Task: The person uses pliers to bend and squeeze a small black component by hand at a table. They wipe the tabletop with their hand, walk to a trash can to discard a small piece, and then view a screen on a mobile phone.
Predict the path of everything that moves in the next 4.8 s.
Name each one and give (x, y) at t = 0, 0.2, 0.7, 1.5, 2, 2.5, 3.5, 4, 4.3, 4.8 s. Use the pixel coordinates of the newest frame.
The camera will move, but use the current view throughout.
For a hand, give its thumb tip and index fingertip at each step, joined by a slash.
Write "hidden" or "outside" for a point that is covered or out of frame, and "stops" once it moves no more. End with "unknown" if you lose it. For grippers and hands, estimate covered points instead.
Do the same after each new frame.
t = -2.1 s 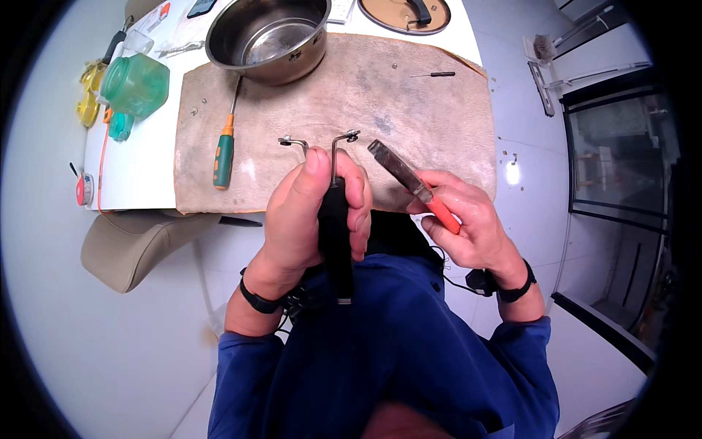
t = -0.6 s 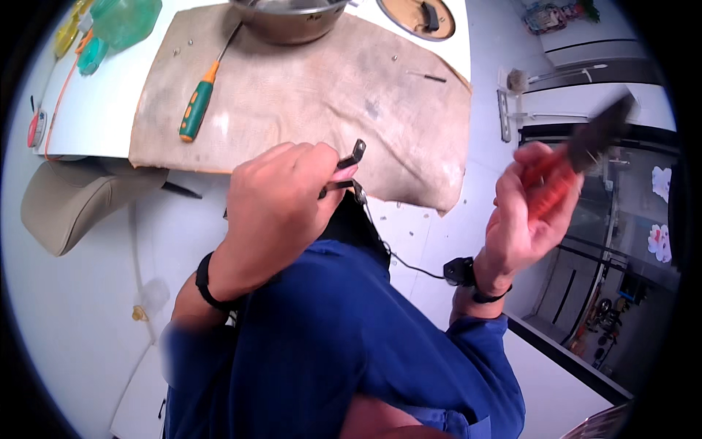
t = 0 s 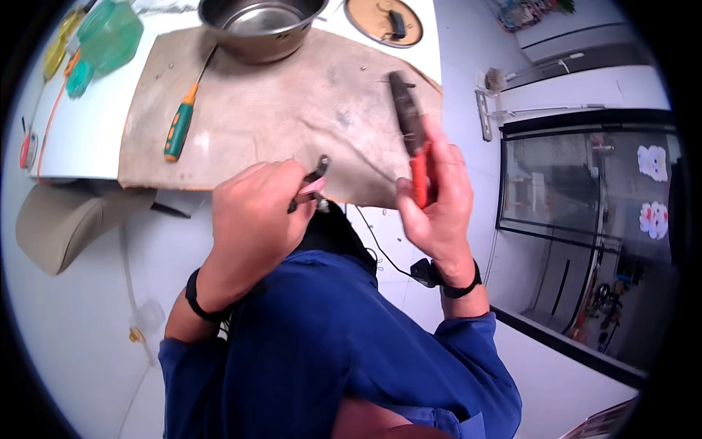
red-handled pliers: (415, 145) (384, 150) (390, 153) (383, 172) (375, 168) (375, 169) (438, 159) (436, 164) (422, 171) (392, 161)
black pot handle with metal prongs: (291, 201) (292, 196) (292, 206) (300, 213) (312, 199) (310, 201) (322, 206) (326, 205) (327, 197) (303, 179)
left hand: (314, 183)/(294, 190) (312, 197)/(297, 190) (315, 227)/(322, 172) (330, 226)/(328, 181) (341, 200)/(336, 158) (335, 211)/(334, 166) (342, 214)/(349, 169) (348, 214)/(351, 166) (358, 207)/(347, 157) (297, 147)/(327, 148)
right hand: (412, 191)/(428, 123) (399, 197)/(407, 142) (409, 231)/(377, 154) (417, 214)/(394, 169) (410, 204)/(381, 162) (418, 201)/(404, 147) (416, 207)/(444, 162) (416, 207)/(421, 197) (405, 215)/(408, 205) (394, 228)/(389, 200)

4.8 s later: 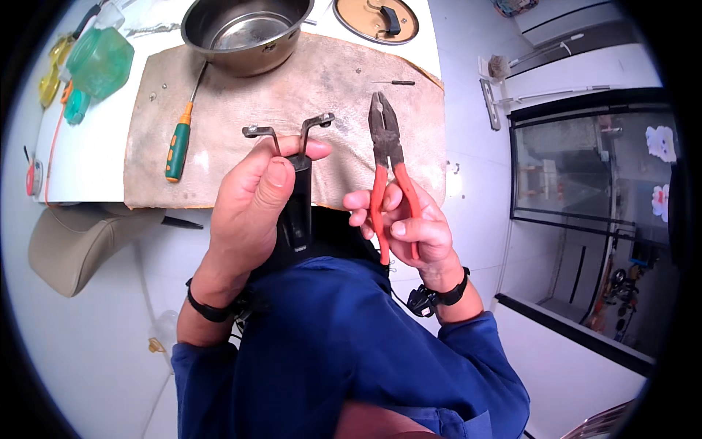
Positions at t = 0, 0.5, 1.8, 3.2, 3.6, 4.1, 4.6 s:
red-handled pliers: (389, 162) (398, 149) (364, 180) (330, 206) (329, 211) (332, 217) (331, 202)
black pot handle with metal prongs: (296, 192) (299, 219) (297, 205) (292, 197) (294, 197) (289, 204) (302, 212)
left hand: (285, 163)/(320, 157) (282, 139)/(314, 157) (303, 171)/(292, 160) (326, 182)/(299, 183) (332, 180)/(306, 182) (332, 193)/(300, 201) (329, 167)/(315, 178)
right hand: (396, 232)/(389, 204) (395, 216)/(387, 183) (364, 239)/(348, 195) (345, 241)/(334, 207) (336, 248)/(343, 217) (341, 252)/(352, 225) (341, 248)/(346, 215)

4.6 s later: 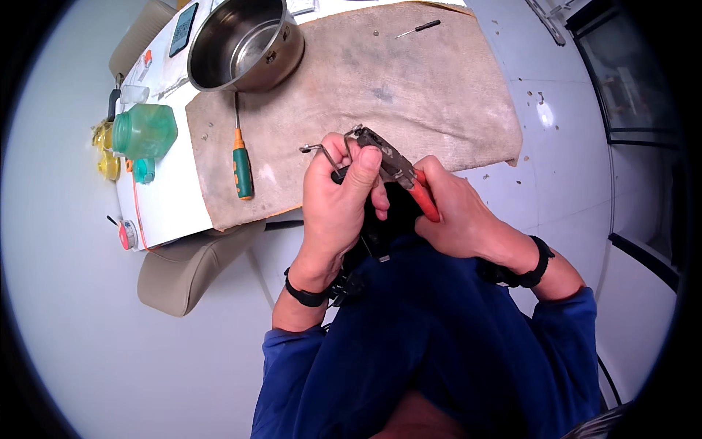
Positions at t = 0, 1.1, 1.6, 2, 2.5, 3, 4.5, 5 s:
red-handled pliers: (403, 175) (400, 186) (404, 197) (405, 195) (402, 181) (401, 187) (432, 187) (448, 183)
black pot handle with metal prongs: (360, 198) (362, 195) (378, 210) (373, 214) (369, 205) (351, 202) (365, 193) (363, 201)
left hand: (372, 145)/(366, 160) (360, 154)/(366, 159) (352, 164)/(365, 170) (356, 170)/(364, 176) (359, 165)/(363, 169) (325, 157)/(334, 156) (389, 183)/(368, 168) (381, 180)/(361, 171)
right hand: (423, 220)/(421, 184) (414, 239)/(394, 193) (416, 239)/(408, 209) (419, 223)/(418, 198) (412, 206)/(426, 182) (409, 230)/(411, 195) (423, 231)/(412, 196) (436, 235)/(418, 192)

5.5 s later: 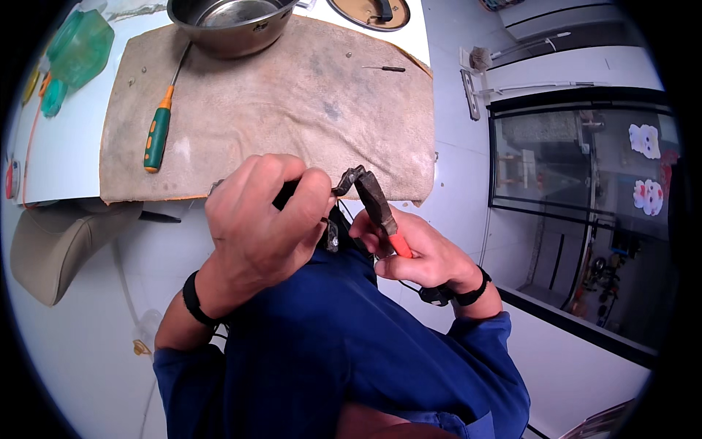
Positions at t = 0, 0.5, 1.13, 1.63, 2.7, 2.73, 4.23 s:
red-handled pliers: (384, 217) (383, 220) (384, 223) (385, 231) (395, 197) (396, 196) (360, 199)
black pot handle with metal prongs: (291, 195) (287, 207) (287, 213) (286, 220) (297, 217) (296, 217) (263, 204)
left hand: (316, 199)/(325, 179) (310, 205)/(318, 192) (328, 219)/(322, 201) (331, 227)/(317, 216) (333, 201)/(315, 191) (330, 200)/(314, 190) (284, 186)/(291, 196)
right hand: (380, 272)/(357, 235) (382, 268)/(366, 234) (386, 251)/(375, 222) (385, 246)/(374, 216) (377, 241)/(367, 201) stops

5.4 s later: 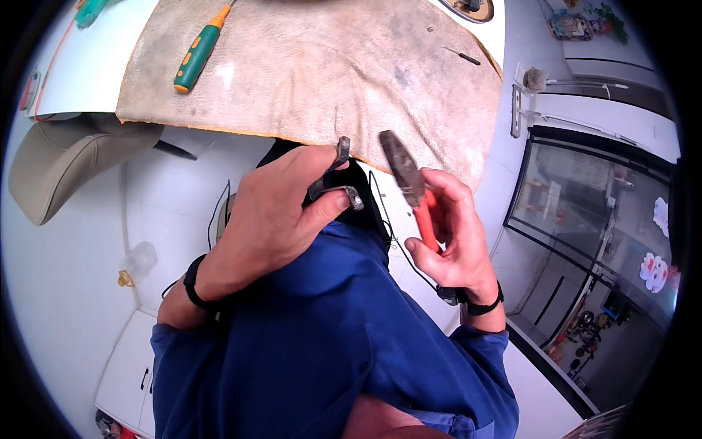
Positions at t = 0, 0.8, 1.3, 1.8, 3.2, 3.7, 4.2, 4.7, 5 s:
red-handled pliers: (415, 192) (451, 210) (541, 171) (526, 158) (548, 177) (470, 153) (433, 165) (425, 164) (417, 168)
black pot handle with metal prongs: (310, 192) (327, 186) (339, 162) (352, 150) (357, 148) (346, 137) (343, 163) (341, 170) (341, 164)
left hand: (337, 197)/(338, 161) (364, 190)/(350, 161) (372, 163)/(359, 147) (389, 160)/(378, 131) (399, 165)/(389, 128) (379, 133)/(368, 140) (314, 56)/(375, 128) (313, 53)/(382, 124) (316, 48)/(382, 111)
right hand: (413, 241)/(425, 176) (442, 226)/(464, 175) (478, 211)/(531, 155) (483, 205)/(532, 145) (486, 212)/(545, 160) (452, 198)/(484, 141) (415, 219)/(424, 206) (415, 216)/(414, 194) (412, 225)/(406, 195)

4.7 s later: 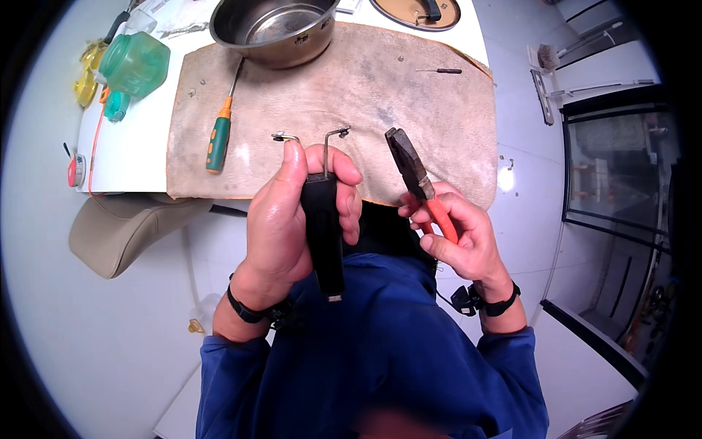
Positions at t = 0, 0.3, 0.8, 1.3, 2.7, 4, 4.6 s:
red-handled pliers: (423, 189) (411, 195) (434, 122) (403, 123) (414, 117) (369, 204) (360, 224)
black pot handle with metal prongs: (322, 217) (320, 213) (302, 220) (287, 211) (318, 199) (327, 205) (304, 201)
left hand: (278, 136)/(349, 172) (277, 134)/(344, 163) (268, 159)/(312, 174) (279, 162)/(287, 143) (303, 158)/(299, 115) (324, 171)/(310, 144) (296, 173)/(283, 154)
right hand: (426, 239)/(418, 218) (419, 248)/(405, 222) (451, 158)/(450, 138) (419, 150)/(424, 129) (425, 149)/(436, 136) (406, 274)/(365, 245) (424, 303)/(347, 235)

